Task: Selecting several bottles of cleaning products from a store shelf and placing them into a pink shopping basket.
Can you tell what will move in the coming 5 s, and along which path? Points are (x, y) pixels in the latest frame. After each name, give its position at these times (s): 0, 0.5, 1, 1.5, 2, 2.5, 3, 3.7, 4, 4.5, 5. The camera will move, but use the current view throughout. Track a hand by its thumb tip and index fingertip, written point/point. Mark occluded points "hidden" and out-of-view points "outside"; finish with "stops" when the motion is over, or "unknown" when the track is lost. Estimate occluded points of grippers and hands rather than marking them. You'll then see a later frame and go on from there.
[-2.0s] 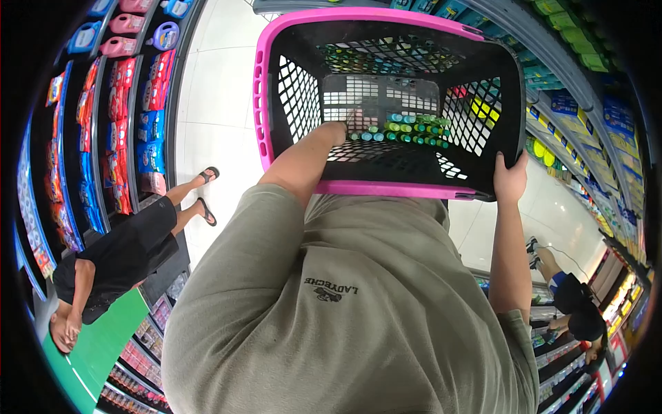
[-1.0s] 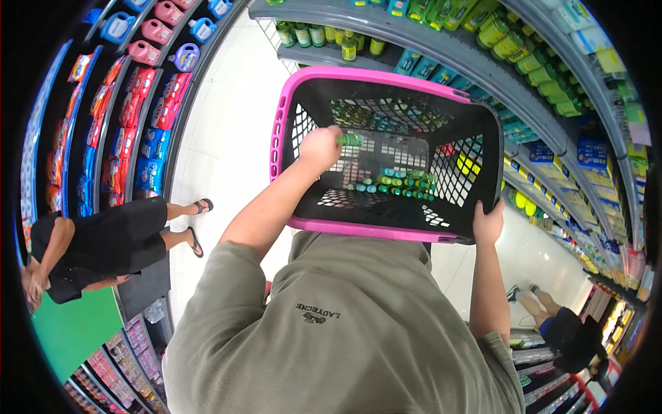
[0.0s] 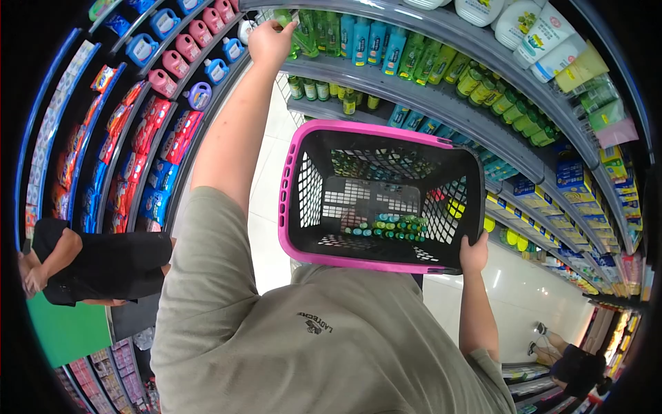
slim light green spray bottle: hidden hidden hidden hidden hidden hidden hidden (312, 59) (308, 35) (308, 41) (310, 42)
left hand: (296, 24)/(281, 30) (302, 20)/(286, 23) (298, 21)/(283, 21) (306, 53)/(291, 49) (340, 235)/(336, 229) (346, 240)/(352, 233) (340, 210)/(341, 210) (299, 59)/(280, 49) (305, 27)/(285, 21) (310, 27)/(294, 18) (311, 25)/(295, 20)

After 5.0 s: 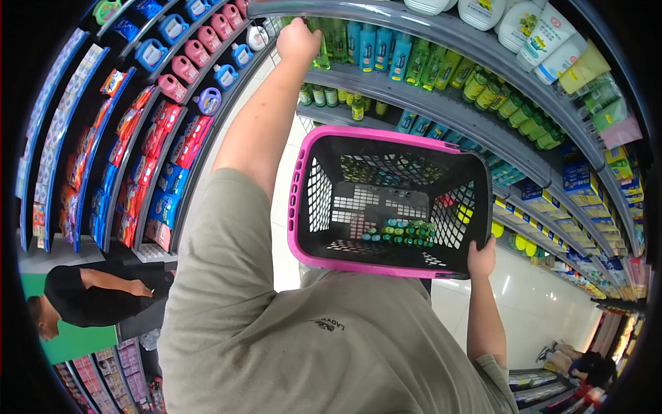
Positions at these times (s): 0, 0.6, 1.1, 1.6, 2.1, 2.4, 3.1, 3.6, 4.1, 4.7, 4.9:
slim light green spray bottle: hidden hidden hidden hidden hidden (367, 182) (332, 48) (328, 51) (333, 50) (335, 55) hidden
left hand: (319, 32)/(303, 26) (350, 195)/(346, 192) (366, 231)/(367, 226) (372, 243)/(374, 235) (367, 226)/(366, 225) (361, 189)/(358, 183) (322, 45)/(307, 36) (326, 42)/(310, 32) (336, 34)/(319, 27) (337, 44)/(318, 36) (325, 117)/(313, 104)

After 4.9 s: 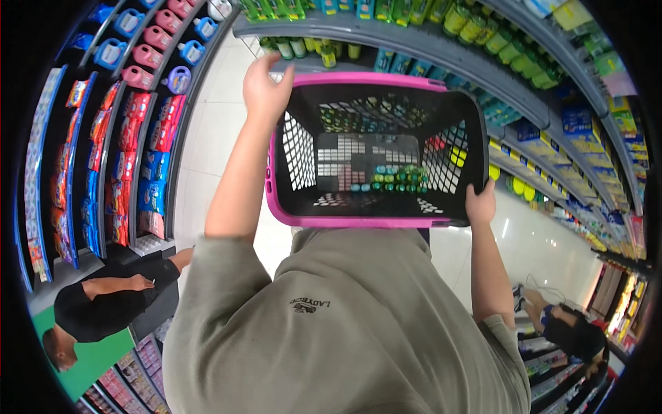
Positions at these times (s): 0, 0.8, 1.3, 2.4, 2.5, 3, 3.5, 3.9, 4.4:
slim light green spray bottle: hidden hidden hidden (419, 99) (416, 71) (402, 12) (394, 10) (397, 5) hidden
left hand: (291, 68)/(277, 57) (288, 186)/(259, 159) (286, 188)/(259, 160) (289, 187)/(262, 160) (289, 186)/(262, 159) (290, 184)/(265, 157) (292, 184)/(266, 157) (291, 183)/(265, 156) (288, 187)/(261, 159)
right hand: (471, 185)/(490, 176) (474, 184)/(497, 175) (415, 170)/(417, 162) (438, 100)/(440, 89) (441, 70)/(444, 58) (407, 3)/outside outside outside (419, 162)/(424, 158)

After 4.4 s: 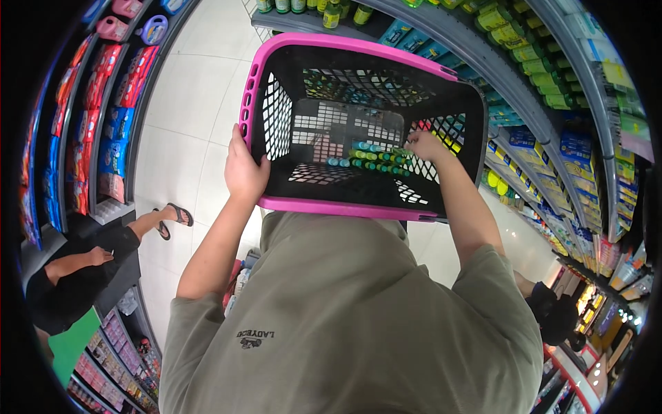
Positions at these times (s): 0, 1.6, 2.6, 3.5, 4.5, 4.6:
slim light green spray bottle: hidden (464, 62) outside hidden outside outside
green bottle with yellow label and dark green cap: hidden hidden hidden hidden (424, 137) (438, 127)
right hand: (407, 144)/(412, 139) (482, 69)/(493, 55) outside (406, 161)/(409, 155) (433, 141)/(439, 135) (455, 134)/(462, 127)

